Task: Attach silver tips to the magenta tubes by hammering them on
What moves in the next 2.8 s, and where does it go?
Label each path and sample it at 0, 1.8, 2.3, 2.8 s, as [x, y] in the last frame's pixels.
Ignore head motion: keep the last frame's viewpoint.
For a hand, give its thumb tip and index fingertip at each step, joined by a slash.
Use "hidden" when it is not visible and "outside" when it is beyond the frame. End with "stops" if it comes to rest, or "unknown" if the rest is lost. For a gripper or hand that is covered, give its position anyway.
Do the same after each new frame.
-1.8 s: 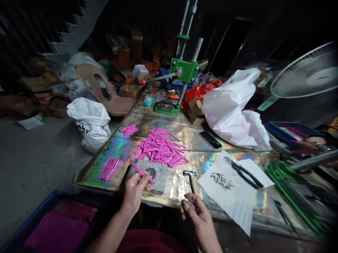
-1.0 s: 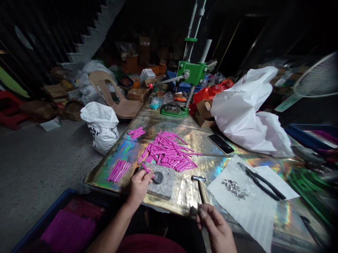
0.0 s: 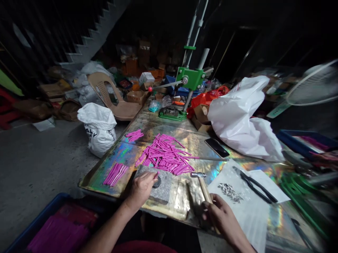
wooden-handled hammer: [205, 193] [194, 191] stops
right hand: [204, 200]/[207, 203] [193, 212]/[189, 195] [192, 213]/[187, 194] [191, 209]/[188, 192]

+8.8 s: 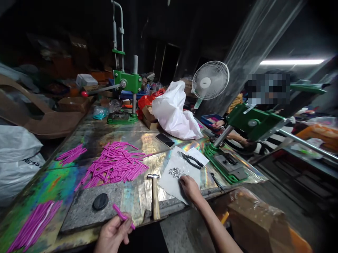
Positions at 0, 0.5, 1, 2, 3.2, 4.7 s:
magenta tube: [124, 216] [124, 218] [123, 221] [116, 214] [116, 217] [90, 200]
left hand: [132, 218]/[132, 220] [132, 220]/[131, 221] [131, 223]/[132, 225] [124, 215]/[126, 216] [124, 215]/[126, 219] [93, 205]/[97, 206]
right hand: [181, 180]/[179, 182] [178, 182]/[179, 178] [178, 181]/[178, 177] [132, 223]/[137, 220] [130, 221]/[135, 211] [155, 205]/[158, 195]

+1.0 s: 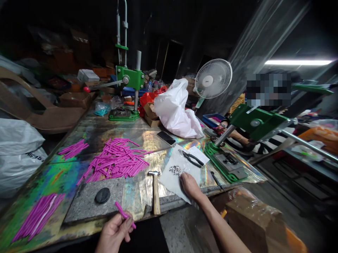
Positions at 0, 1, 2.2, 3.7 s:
magenta tube: [125, 215] [118, 208] [118, 210] [92, 194]
left hand: [133, 217]/[133, 219] [127, 209]/[128, 209] [126, 208]/[128, 213] [95, 198]/[99, 199]
right hand: [178, 179]/[178, 174] [134, 216]/[138, 214] [132, 214]/[137, 206] [155, 200]/[158, 191]

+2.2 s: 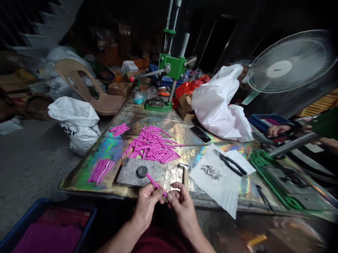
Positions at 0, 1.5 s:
magenta tube: [157, 186] [136, 166]
left hand: [165, 186]/[164, 191] [138, 170]/[141, 172]
right hand: [169, 193]/[171, 188] [184, 189]/[187, 182]

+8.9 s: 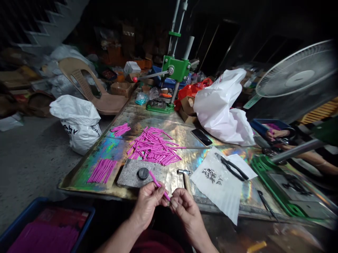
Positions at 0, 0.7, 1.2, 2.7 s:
magenta tube: [160, 186] [160, 187] [132, 170] [141, 171]
left hand: [166, 187]/[165, 190] [166, 188]/[166, 192] [140, 171]/[138, 172] [141, 171]/[143, 177]
right hand: [174, 201]/[174, 201] [172, 198]/[174, 191] unknown

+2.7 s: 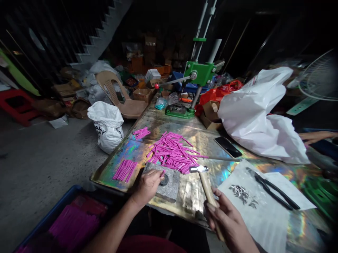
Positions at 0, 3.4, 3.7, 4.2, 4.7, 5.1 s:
wooden-handled hammer: [208, 190] [207, 196] [211, 199] stops
magenta tube: hidden [147, 162] [168, 189] [184, 197] [179, 194] [180, 196]
left hand: [161, 175]/[163, 182] [140, 166]/[143, 169] [157, 189]/[161, 193] [187, 199]/[183, 194] [189, 201]/[184, 199] [188, 202]/[184, 200]
right hand: [208, 202]/[205, 190] [208, 208]/[204, 200] [194, 198]/[189, 189] [197, 205]/[194, 212] [248, 202]/[242, 203] [238, 195]/[240, 196]

